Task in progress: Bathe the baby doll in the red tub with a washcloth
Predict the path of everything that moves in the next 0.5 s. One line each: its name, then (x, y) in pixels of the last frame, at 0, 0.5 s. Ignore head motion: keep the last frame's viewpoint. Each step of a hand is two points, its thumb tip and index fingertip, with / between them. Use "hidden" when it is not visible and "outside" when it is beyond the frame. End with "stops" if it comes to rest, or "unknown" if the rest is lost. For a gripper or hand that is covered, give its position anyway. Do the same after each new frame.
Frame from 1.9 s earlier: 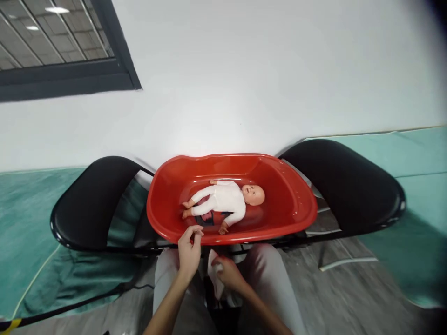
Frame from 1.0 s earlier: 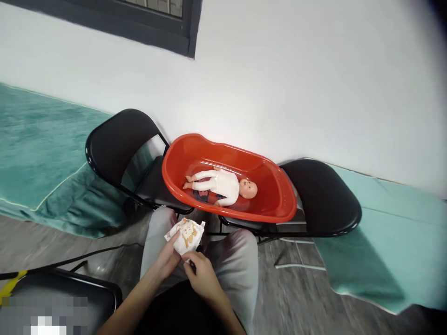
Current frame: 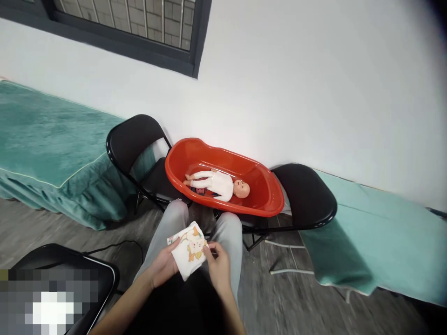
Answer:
right hand: (204, 246)/(204, 250) (214, 244)/(212, 244)

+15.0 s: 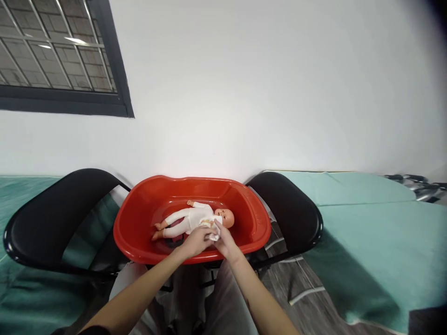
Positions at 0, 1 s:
white printed washcloth: (212, 227) (220, 239)
left hand: (212, 240)/(218, 237) (193, 242)/(200, 224)
right hand: (214, 218)/(209, 222) (226, 244)/(222, 240)

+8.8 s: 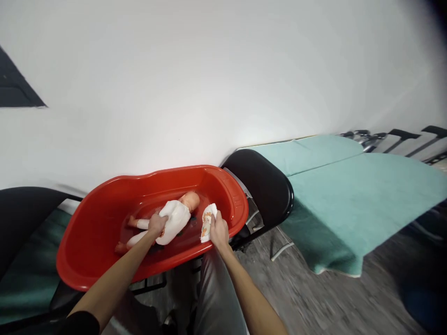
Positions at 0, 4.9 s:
white printed washcloth: (208, 222) (178, 247)
baby doll with white body: (170, 220) (178, 228)
left hand: (167, 214)/(165, 214) (180, 251)/(184, 244)
right hand: (214, 215)/(212, 216) (175, 251)/(171, 240)

